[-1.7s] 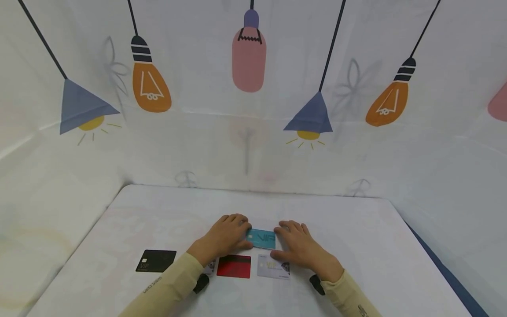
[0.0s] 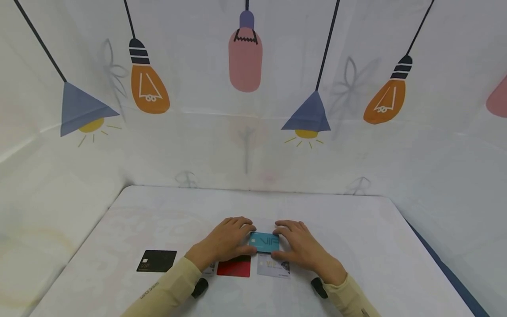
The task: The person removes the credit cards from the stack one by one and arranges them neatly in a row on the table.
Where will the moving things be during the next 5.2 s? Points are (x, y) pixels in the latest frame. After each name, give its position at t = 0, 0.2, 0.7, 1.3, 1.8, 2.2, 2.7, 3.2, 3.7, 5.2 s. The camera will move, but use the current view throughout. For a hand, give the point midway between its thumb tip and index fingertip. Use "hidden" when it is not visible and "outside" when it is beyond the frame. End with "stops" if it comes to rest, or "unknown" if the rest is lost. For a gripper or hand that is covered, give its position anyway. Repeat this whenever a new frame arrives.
teal VIP card: (264, 242) (265, 243) (266, 245) (265, 245) (266, 247) (269, 249) (277, 247) (291, 250) (301, 255) (312, 266)
left hand: (256, 243) (257, 244) (256, 247) (256, 249) (256, 250) (259, 251) (269, 250) (282, 253) (293, 258) (303, 271)
right hand: (274, 247) (275, 248) (275, 251) (275, 251) (276, 252) (278, 253) (288, 251) (301, 256) (313, 261) (322, 274)

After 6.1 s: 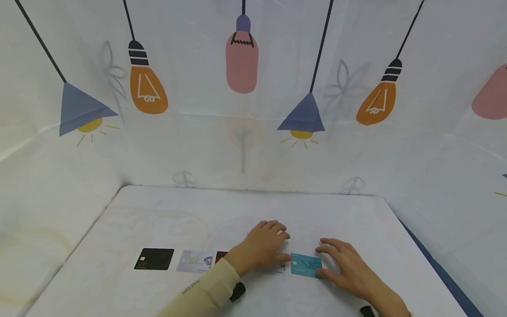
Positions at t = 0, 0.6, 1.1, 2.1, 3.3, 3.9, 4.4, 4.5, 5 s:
left hand: (291, 252) (254, 240) (249, 243) (245, 236) (243, 238) (247, 239) (254, 243) (252, 243) (258, 249)
right hand: (317, 266) (310, 260) (295, 256) (268, 238) (264, 240) (267, 239) (274, 246) (273, 246) (280, 253)

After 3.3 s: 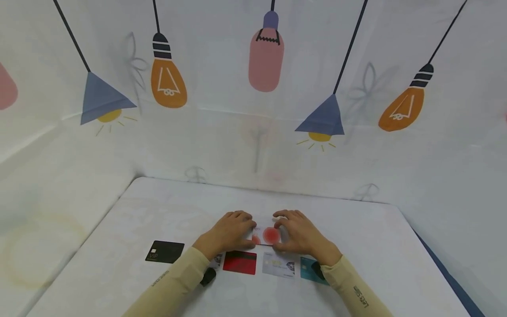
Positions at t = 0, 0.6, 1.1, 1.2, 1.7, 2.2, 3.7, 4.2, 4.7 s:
white card with red circles: (266, 235) (269, 236) (275, 242) (275, 242) (280, 249) (299, 260) (349, 272) (352, 276) (350, 277)
left hand: (255, 238) (259, 240) (266, 245) (265, 244) (271, 251) (290, 262) (340, 274) (341, 280) (340, 282)
right hand: (276, 242) (279, 242) (287, 249) (286, 249) (292, 257) (311, 270) (362, 279) (364, 284) (362, 286)

